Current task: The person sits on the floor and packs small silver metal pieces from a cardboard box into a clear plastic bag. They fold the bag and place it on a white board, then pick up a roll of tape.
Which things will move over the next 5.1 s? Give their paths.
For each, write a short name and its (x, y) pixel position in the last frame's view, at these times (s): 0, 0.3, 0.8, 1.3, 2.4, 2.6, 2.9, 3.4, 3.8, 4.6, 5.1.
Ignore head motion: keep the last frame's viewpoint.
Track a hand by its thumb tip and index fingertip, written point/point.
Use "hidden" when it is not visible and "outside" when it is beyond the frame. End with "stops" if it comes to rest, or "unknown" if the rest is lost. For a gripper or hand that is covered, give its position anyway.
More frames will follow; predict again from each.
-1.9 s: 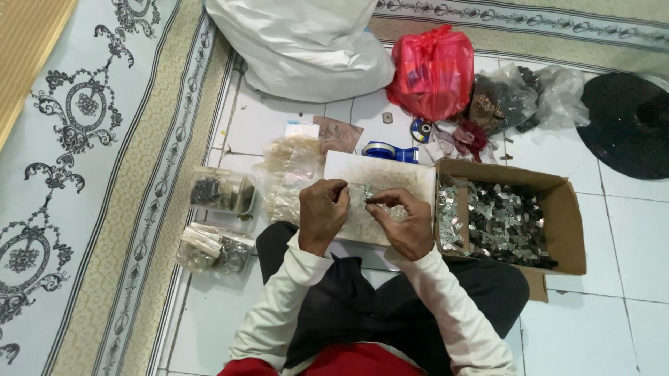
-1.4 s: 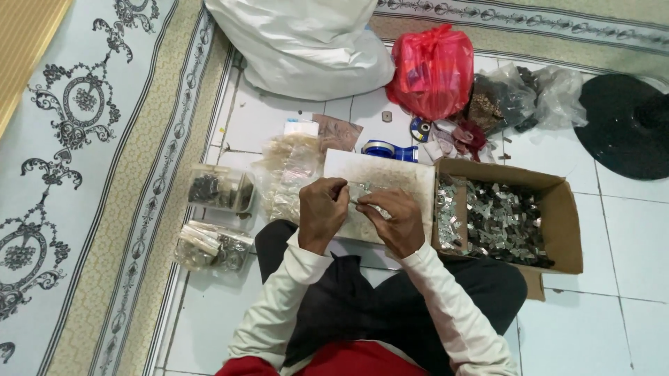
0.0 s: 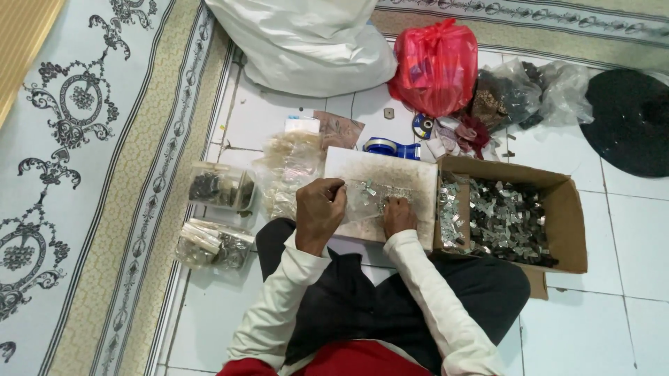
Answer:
small silver metal piece: hidden (399, 197) (400, 194) (353, 202) hidden hidden hidden hidden hidden hidden hidden
small silver metal piece: hidden hidden hidden hidden hidden hidden (371, 191) (386, 187) (350, 201) hidden hidden
left hand: (343, 187)/(344, 182) (342, 187)/(342, 181) (345, 188)/(345, 183) (345, 186)/(345, 181) (334, 188)/(334, 183) (335, 188)/(334, 184) (332, 190)/(333, 184) (336, 188)/(338, 183) (338, 188)/(339, 184) (329, 188)/(330, 182) (330, 187)/(331, 182)
right hand: (389, 204)/(392, 201) (397, 195)/(397, 194) (397, 196)/(401, 190) (360, 204)/(353, 195) (389, 209)/(394, 199) (385, 204)/(389, 199) (371, 195)/(374, 193) (386, 191)/(389, 185) (357, 201)/(353, 195) (375, 188)/(371, 181) (371, 188)/(372, 184)

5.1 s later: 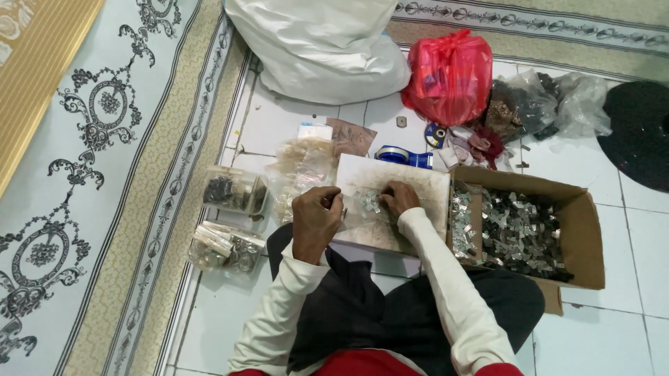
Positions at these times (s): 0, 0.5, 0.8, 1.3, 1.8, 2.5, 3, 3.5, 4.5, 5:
small silver metal piece: hidden (375, 199) (392, 196) (369, 205) hidden hidden hidden hidden hidden hidden
small silver metal piece: hidden hidden hidden hidden hidden hidden hidden (394, 204) (403, 198) (357, 211)
right hand: (380, 197)/(381, 193) (379, 199)/(380, 195) (391, 197)/(392, 193) (368, 209)/(370, 202) (390, 194)/(386, 187) (380, 210)/(378, 205) (398, 211)/(399, 199) (393, 209)/(395, 200) (407, 195)/(405, 197) (361, 212)/(359, 210)

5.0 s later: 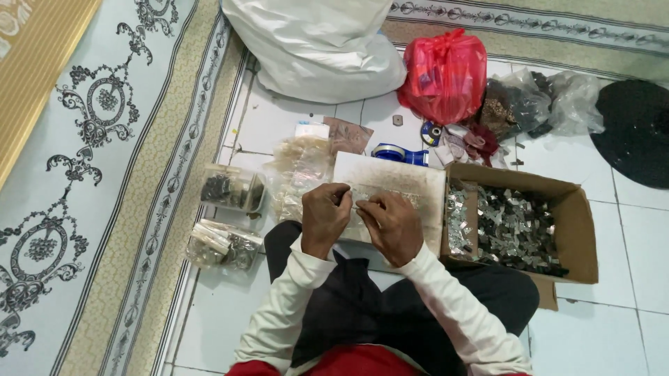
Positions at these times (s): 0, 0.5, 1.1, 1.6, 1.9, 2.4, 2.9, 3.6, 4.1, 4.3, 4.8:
small silver metal piece: hidden hidden hidden hidden hidden hidden hidden (387, 210) (393, 202) (391, 187) hidden
right hand: (360, 207)/(359, 204) (372, 211)/(379, 198) (380, 210)/(385, 199) (389, 206)/(393, 196) (388, 205)/(388, 199) (385, 212)/(388, 206) (392, 205)/(392, 200) (386, 213)/(390, 207) (395, 203)/(392, 198) (388, 192)/(393, 182) (389, 189)/(392, 181)

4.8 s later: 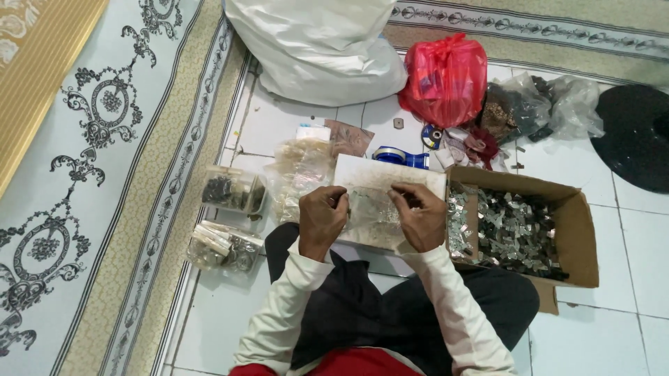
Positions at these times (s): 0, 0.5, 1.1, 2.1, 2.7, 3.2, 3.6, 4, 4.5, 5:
clear plastic bag: (362, 207) (360, 208) (357, 208) (358, 208) (349, 210) (352, 209) (357, 209) (348, 212) stops
small silver metal piece: hidden (383, 214) (379, 209) (374, 195) hidden hidden hidden hidden hidden hidden
small silver metal piece: hidden hidden hidden hidden hidden (388, 200) (366, 207) hidden hidden hidden
left hand: (346, 196)/(348, 192) (345, 196)/(346, 192) (343, 197)/(344, 192) (344, 196)/(345, 192) (333, 197)/(333, 194) (337, 198)/(338, 193) (343, 197)/(345, 194) (334, 199)/(334, 196) stops
right hand: (390, 192)/(393, 184) (379, 221)/(380, 211) (373, 213)/(377, 205) (374, 193)/(374, 189) (363, 207)/(369, 196) (383, 200)/(393, 199) (367, 209)/(372, 204) (365, 198)/(353, 182) (374, 207)/(368, 201) (366, 205)/(362, 203)

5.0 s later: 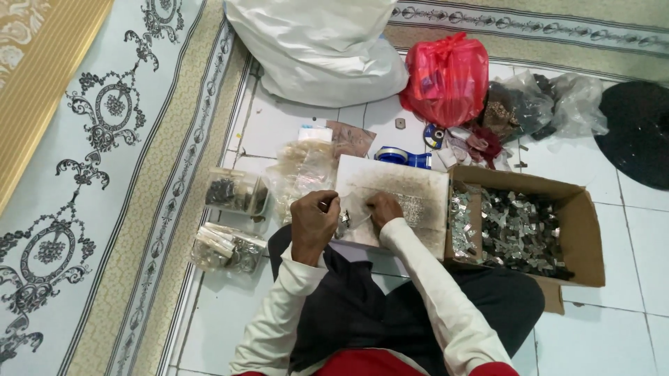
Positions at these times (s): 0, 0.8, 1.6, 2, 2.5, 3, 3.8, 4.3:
clear plastic bag: (353, 212) (353, 211) (356, 212) (356, 210) (355, 210) (361, 207) (395, 208) (398, 208)
small silver metal piece: hidden hidden (371, 204) (385, 188) hidden hidden hidden hidden
left hand: (338, 200)/(339, 195) (338, 200)/(338, 194) (340, 200)/(341, 195) (341, 200)/(342, 195) (346, 199)/(346, 195) (342, 201)/(347, 182) (374, 194)/(372, 193) (390, 196)/(380, 184)
right hand: (367, 206)/(364, 204) (375, 202)/(372, 195) (370, 212)/(369, 202) (381, 191)/(390, 187) (357, 204)/(357, 194) (369, 221)/(370, 222) (408, 216)/(415, 214) (423, 207)/(419, 183)

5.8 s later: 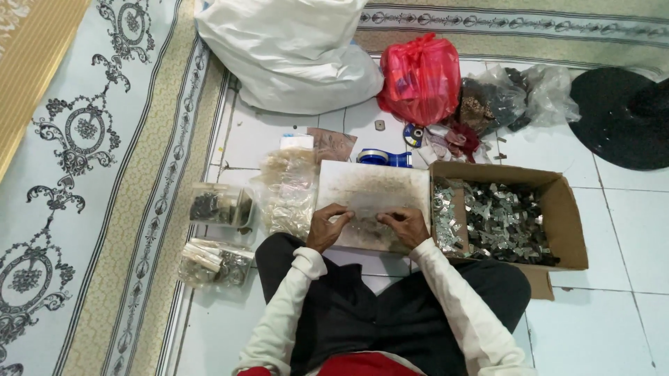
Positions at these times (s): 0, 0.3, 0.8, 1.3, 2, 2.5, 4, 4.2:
clear plastic bag: (367, 217) (370, 209) (376, 205) (370, 205) (372, 210) (379, 195) (373, 213) (373, 214)
left hand: (353, 213)/(352, 211) (362, 190)/(362, 185) (356, 220)/(366, 216) (352, 242)/(372, 213) (350, 237)/(366, 222) (367, 177)/(369, 172) (359, 254)/(363, 254) (357, 253)/(362, 250)
right hand: (376, 215)/(377, 213) (381, 194)/(382, 194) (392, 226)/(385, 218) (374, 220)/(366, 203) (391, 247)/(377, 227) (395, 175)/(391, 173) (366, 230)/(363, 209) (387, 236)/(376, 226)

